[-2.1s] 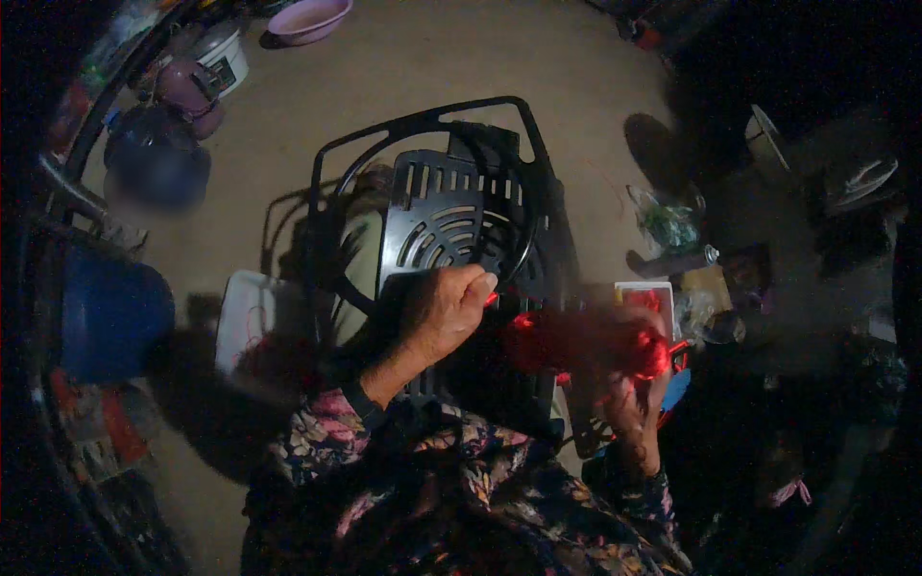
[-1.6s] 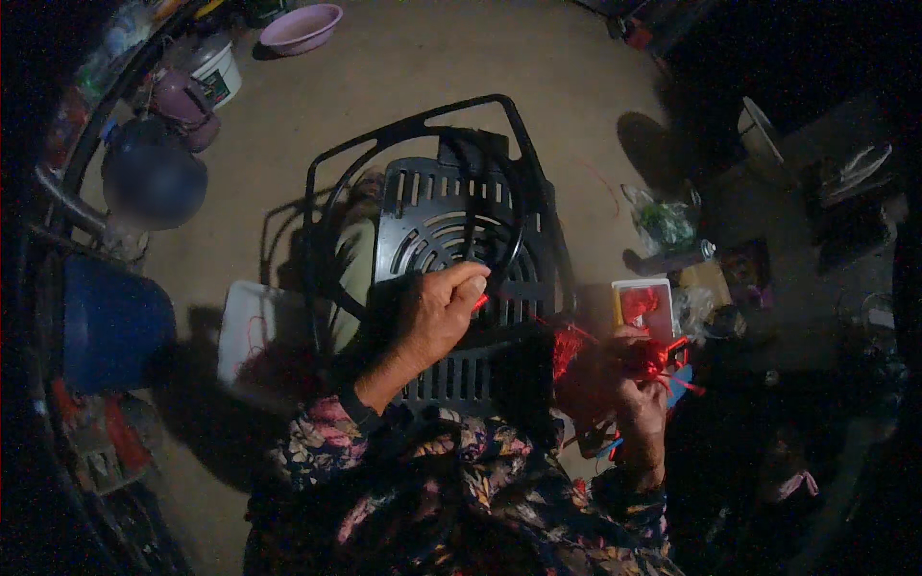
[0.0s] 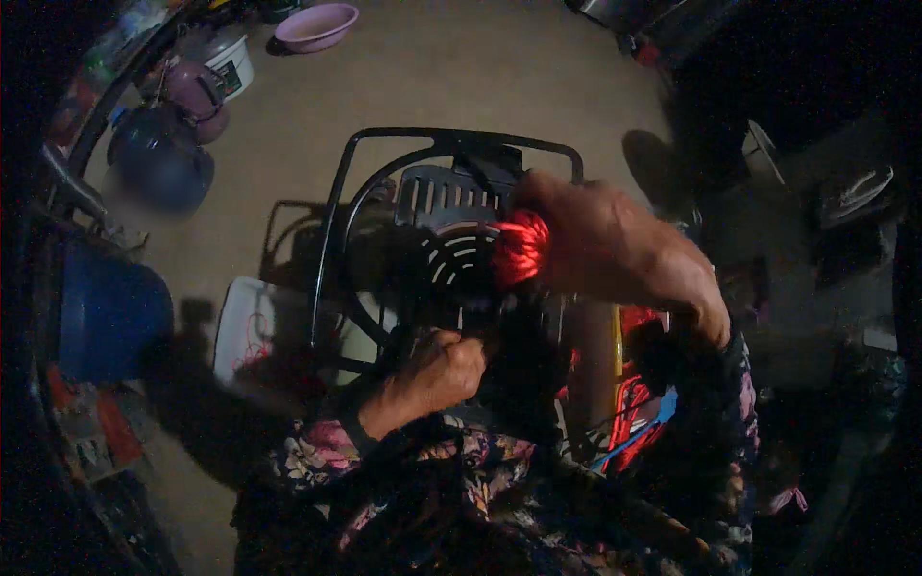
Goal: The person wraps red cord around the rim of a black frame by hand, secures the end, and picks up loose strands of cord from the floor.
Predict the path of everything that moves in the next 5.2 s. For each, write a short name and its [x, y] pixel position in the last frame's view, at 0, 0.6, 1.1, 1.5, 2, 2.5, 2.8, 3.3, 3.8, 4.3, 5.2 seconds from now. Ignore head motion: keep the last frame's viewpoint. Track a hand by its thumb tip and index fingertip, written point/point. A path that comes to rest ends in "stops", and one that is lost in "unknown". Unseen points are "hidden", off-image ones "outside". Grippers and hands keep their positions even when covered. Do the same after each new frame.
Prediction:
black frame with round inner rim: [449, 252] [469, 256] [448, 232] [440, 240] [441, 242] [470, 245] [450, 240] [448, 226] [425, 229] [416, 233] [415, 241]
bundle of red cord: [524, 248] [495, 270] [497, 283] [498, 276] [507, 312] [539, 390] [534, 311] [522, 328] [512, 303] [533, 299] [569, 384]
left hand: [478, 365]/[474, 364] [504, 397]/[486, 396] [487, 345]/[471, 349] [471, 324]/[465, 327] [464, 327]/[457, 328] [502, 335]/[480, 333] [473, 331]/[472, 327] [490, 340]/[494, 321] [459, 319]/[460, 313] [460, 307]/[466, 294] [479, 329]/[467, 303]
right hand: [566, 286]/[540, 257] [469, 294]/[442, 270] [521, 294]/[500, 273] [519, 343]/[503, 337] [530, 342]/[510, 320] [533, 410]/[527, 363] [562, 297]/[540, 279] [501, 357]/[510, 301] [516, 314]/[520, 286] [560, 324]/[567, 284] [555, 410]/[574, 370]

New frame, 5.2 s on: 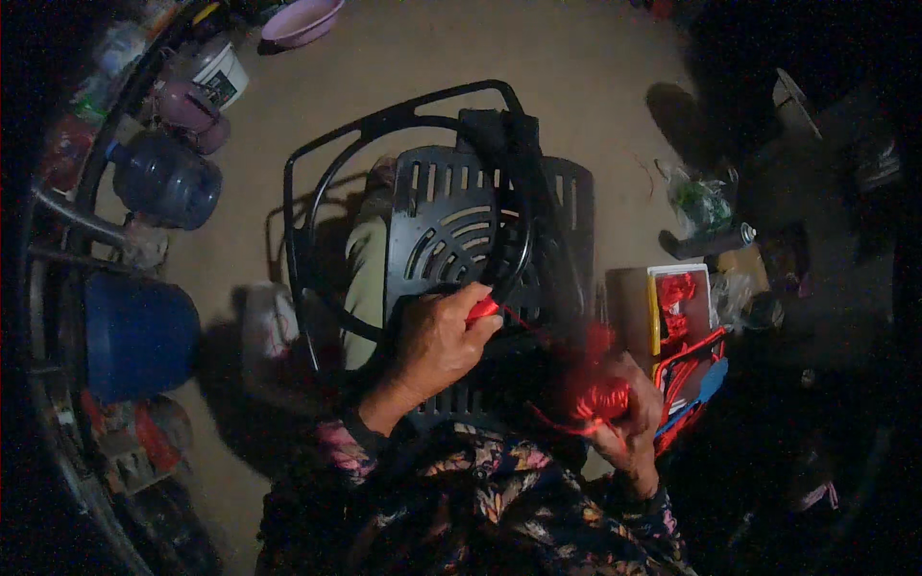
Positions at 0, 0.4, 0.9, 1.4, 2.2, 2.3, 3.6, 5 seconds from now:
black frame with round inner rim: [421, 230] [427, 227] [433, 228] [482, 237] [512, 267] [509, 267] [498, 240] [465, 239]
bundle of red cord: [595, 386] [595, 425] [593, 405] [553, 320] [515, 307] [513, 307] [529, 298] [528, 301]
left hand: [497, 323]/[484, 294] [506, 331]/[494, 308] [513, 348]/[511, 317] [492, 399]/[497, 394] [520, 440]/[511, 427] [521, 440]/[512, 428] [524, 398]/[504, 397] [506, 325]/[490, 333]
right hand: [578, 415]/[602, 370] [556, 454]/[576, 413] [557, 436]/[574, 396] [575, 334]/[558, 280] [530, 290]/[493, 218] [529, 285]/[491, 210] [579, 315]/[550, 299] [555, 358]/[527, 343]

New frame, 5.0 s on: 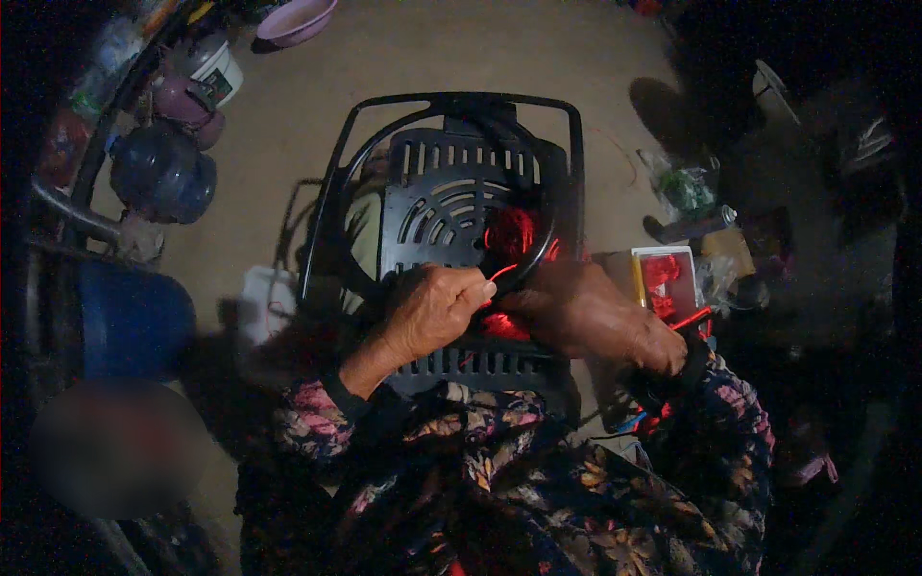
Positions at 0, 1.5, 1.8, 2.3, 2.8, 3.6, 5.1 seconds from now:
black frame with round inner rim: [449, 209] [478, 208] [454, 208] [453, 201] [459, 209] [480, 210] [456, 198]
bundle of red cord: [510, 266] [645, 235] [710, 310] [700, 489] [680, 501] [747, 335] [514, 238]
left hand: [490, 288]/[475, 298] [516, 305]/[526, 287] [511, 284]/[503, 289] [518, 291]/[511, 278] [520, 309]/[509, 294] [524, 319]/[513, 316] [481, 287]/[469, 292]
right hand: [538, 321]/[511, 306] [624, 255]/[630, 212] [712, 359]/[716, 273] [702, 443]/[719, 395] [689, 413]/[704, 359] [684, 291]/[685, 200] [520, 325]/[484, 310]

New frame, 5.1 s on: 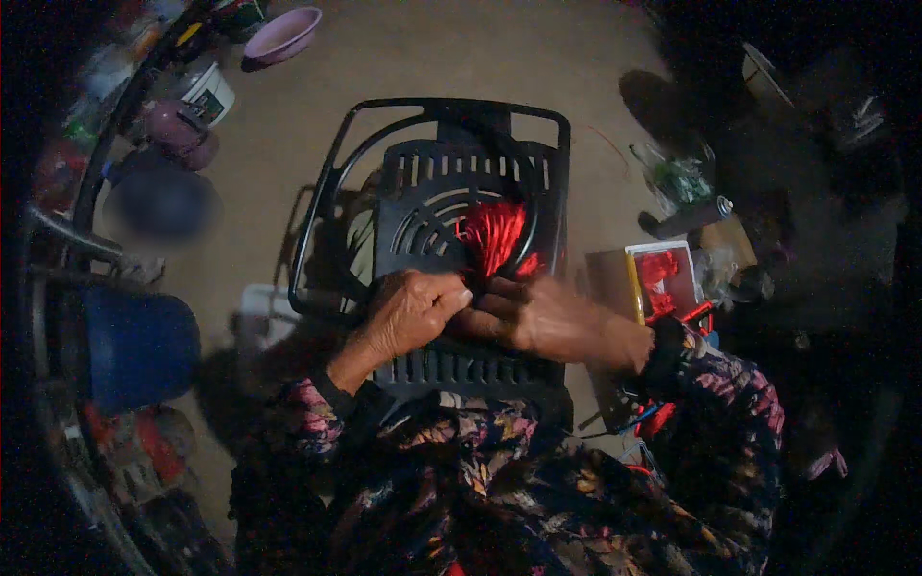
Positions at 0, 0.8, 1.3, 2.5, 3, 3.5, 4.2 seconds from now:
black frame with round inner rim: [435, 209] [447, 212] [454, 220] [440, 223] [431, 224] [453, 241] [444, 230]
bundle of red cord: [496, 245] [558, 344] [575, 382] [569, 454] [624, 366] [521, 220] [521, 235]
left hand: [464, 296]/[454, 301] [494, 291]/[495, 279] [499, 328]/[490, 306] [503, 320]/[488, 307] [502, 322]/[495, 311] [489, 356]/[489, 351] [490, 347]/[473, 342]
right hand: [506, 331]/[469, 318] [577, 337]/[561, 307] [600, 358]/[574, 341] [591, 459]/[587, 409] [599, 405]/[581, 362] [514, 263]/[485, 233] [520, 273]/[500, 266]

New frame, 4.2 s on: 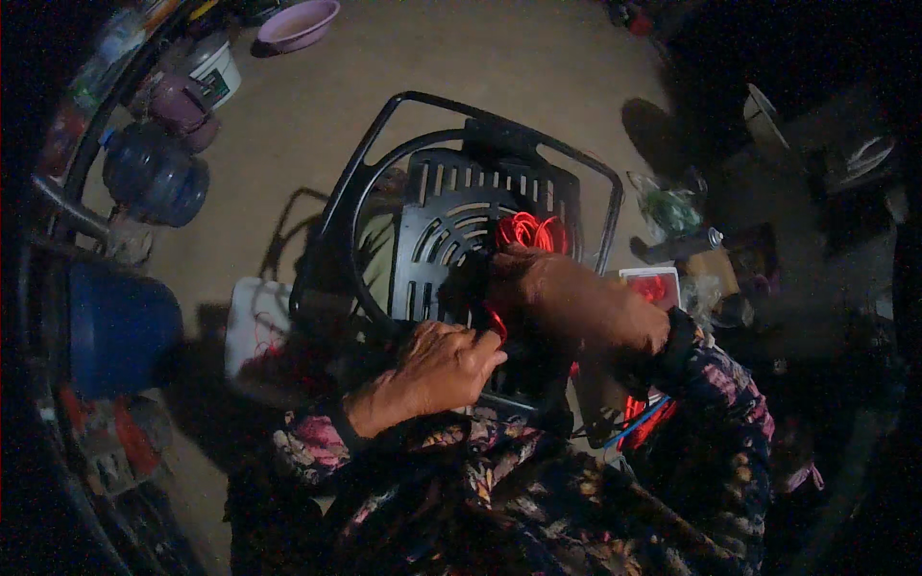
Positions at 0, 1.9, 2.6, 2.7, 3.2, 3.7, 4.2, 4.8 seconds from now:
black frame with round inner rim: [461, 242] [453, 217] [436, 225] [427, 230] stops
bundle of red cord: [524, 252] [595, 380] [558, 389] [566, 386] [565, 380] [562, 374] stops
left hand: [498, 358]/[483, 352] [485, 295]/[485, 284] [497, 317]/[485, 302] [494, 318]/[482, 303] [494, 301]/[480, 304] [493, 307]/[483, 311] [493, 314]/[484, 292] [490, 318]/[482, 301]
right hand: [521, 288]/[501, 280] [611, 324]/[565, 336] [535, 400]/[535, 353] [544, 398]/[543, 354] [547, 369]/[555, 369] [547, 356]/[558, 360] [539, 350]/[547, 362] [543, 348]/[549, 358]

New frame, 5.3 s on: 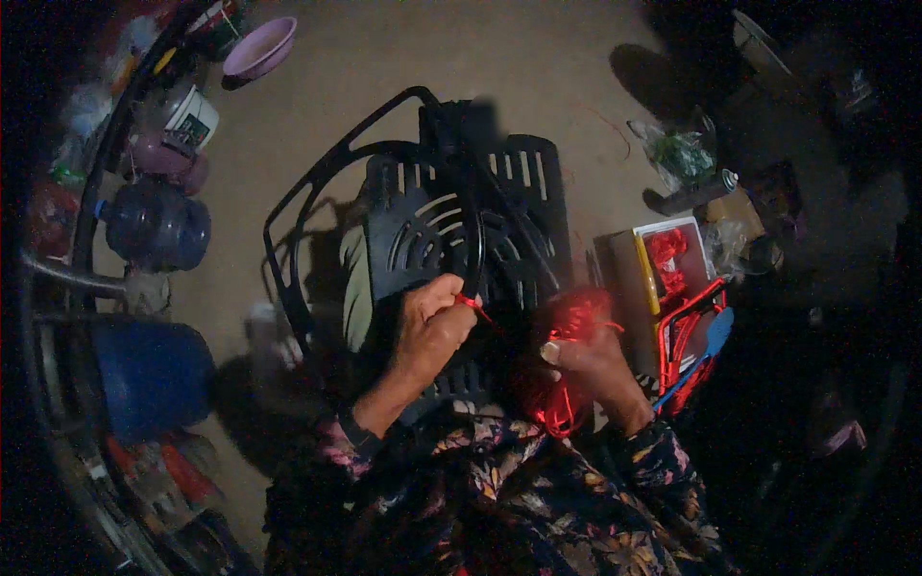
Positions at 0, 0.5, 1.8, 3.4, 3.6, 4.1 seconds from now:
black frame with round inner rim: [392, 242] [407, 221] [494, 248] [476, 253] stops
bundle of red cord: [569, 353] [640, 320] [653, 335] [646, 314] [646, 311] [643, 305]
left hand: [472, 313]/[474, 305] [537, 321]/[533, 296] [553, 299]/[561, 315] [566, 327]/[563, 341] [564, 330]/[560, 343] [548, 293]/[566, 329]
right hand: [543, 346]/[547, 331] [604, 337]/[617, 297] [633, 365]/[651, 335] [632, 326]/[652, 289] [631, 322]/[651, 290] [629, 320]/[644, 288]

